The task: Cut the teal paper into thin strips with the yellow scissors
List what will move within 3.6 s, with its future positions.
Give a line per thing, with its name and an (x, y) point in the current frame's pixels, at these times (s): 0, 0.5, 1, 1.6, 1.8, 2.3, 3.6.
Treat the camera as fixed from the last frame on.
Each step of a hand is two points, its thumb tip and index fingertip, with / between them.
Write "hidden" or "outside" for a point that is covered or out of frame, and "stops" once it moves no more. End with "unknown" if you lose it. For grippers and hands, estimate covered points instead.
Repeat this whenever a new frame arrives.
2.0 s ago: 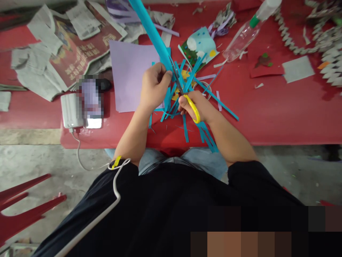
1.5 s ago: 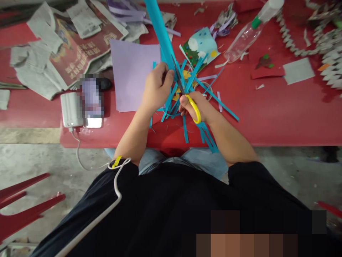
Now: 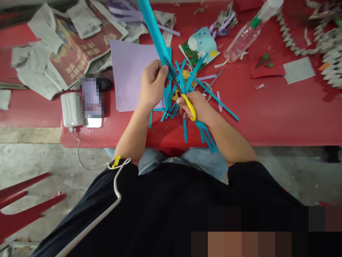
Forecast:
long teal paper strip: (162, 53) (170, 54) (170, 55) (167, 55) stops
left hand: (168, 60)/(162, 79) (174, 63)/(166, 82) (173, 63)/(168, 81) (171, 58)/(163, 77) (169, 59)/(162, 78) (169, 61)/(162, 80) (173, 66)/(162, 80)
right hand: (172, 100)/(182, 112) (181, 99)/(180, 109) (176, 99)/(180, 110) (174, 100)/(180, 111) (173, 100)/(179, 111) (178, 101)/(180, 112) unknown

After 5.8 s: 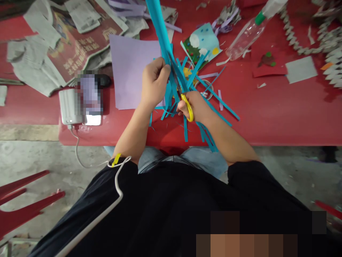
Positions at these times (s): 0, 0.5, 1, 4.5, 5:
long teal paper strip: (167, 55) (171, 57) (172, 59) (170, 62) (172, 63)
left hand: (172, 57)/(161, 78) (175, 61)/(163, 80) (177, 63)/(166, 82) (171, 62)/(163, 78) (175, 63)/(164, 81)

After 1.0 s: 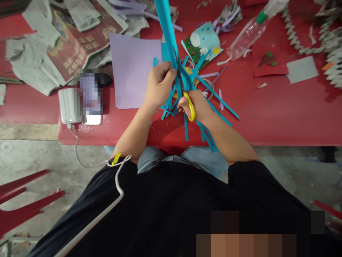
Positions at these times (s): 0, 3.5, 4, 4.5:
left hand: (178, 62)/(166, 81) (171, 61)/(163, 77) (175, 62)/(165, 80) (171, 60)/(163, 77)

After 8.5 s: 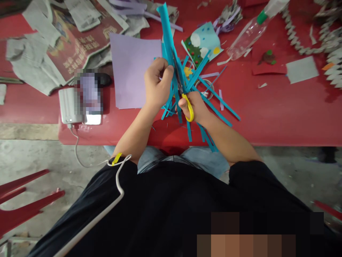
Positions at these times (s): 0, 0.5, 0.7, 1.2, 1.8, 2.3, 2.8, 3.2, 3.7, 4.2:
long teal paper strip: (172, 66) (167, 64) (166, 65) (155, 67) (167, 74) (170, 67) (173, 68) (181, 76) (173, 80) (175, 80)
left hand: (172, 60)/(163, 78) (167, 61)/(158, 76) (162, 61)/(153, 74) (147, 53)/(144, 69) (163, 58)/(155, 75) (170, 56)/(162, 77) (176, 60)/(165, 79) (182, 77)/(171, 84) (171, 63)/(163, 74) (173, 65)/(165, 75)

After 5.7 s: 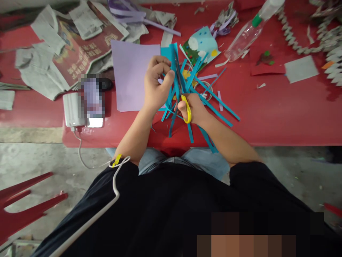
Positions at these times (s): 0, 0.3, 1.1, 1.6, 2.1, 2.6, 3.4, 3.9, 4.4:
yellow-handled scissors: (182, 94) (182, 93) (186, 91) (208, 71) (236, 53) (224, 56) (221, 58) (260, 51) (248, 103)
long teal paper strip: (176, 84) (176, 84) (179, 87) (171, 83) (163, 92) stops
left hand: (174, 70)/(166, 80) (174, 72)/(167, 81) (178, 77)/(168, 84) (169, 62)/(165, 79) (154, 61)/(149, 72) (189, 95)/(190, 95) (172, 90)/(177, 89) (169, 87)/(175, 86) (149, 120)/(152, 119)
right hand: (177, 104)/(182, 112) (177, 102)/(182, 112) (180, 98)/(186, 108) (181, 84)/(191, 90) (207, 59)/(214, 73) (206, 66)/(221, 72) (206, 66)/(214, 76) (242, 44)/(237, 61) (238, 111)/(243, 114)

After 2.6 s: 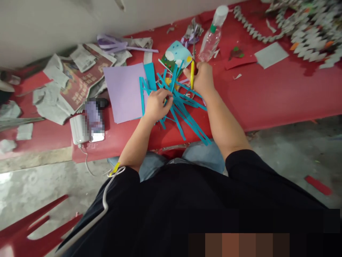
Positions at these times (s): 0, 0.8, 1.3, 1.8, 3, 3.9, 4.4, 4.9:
yellow-handled scissors: (193, 61) (192, 63) (219, 51) (227, 95) (216, 98) (175, 85) (147, 69) (143, 79)
long teal paper strip: (151, 96) (151, 96) (151, 96) (151, 96) (151, 96) (152, 103) (152, 109) (153, 119)
left hand: (171, 98)/(172, 98) (157, 96)/(161, 95) (153, 94)/(158, 93) (143, 126)/(145, 124) (149, 109)/(143, 110) (153, 120)/(143, 116) (151, 121)/(142, 116) (144, 117)/(146, 121)
right hand: (181, 72)/(195, 74) (181, 72)/(191, 78) (203, 50)/(205, 63) (220, 103)/(225, 105) (216, 106)/(220, 102) (161, 102)/(172, 106) (132, 95)/(153, 91) (131, 101)/(150, 101)

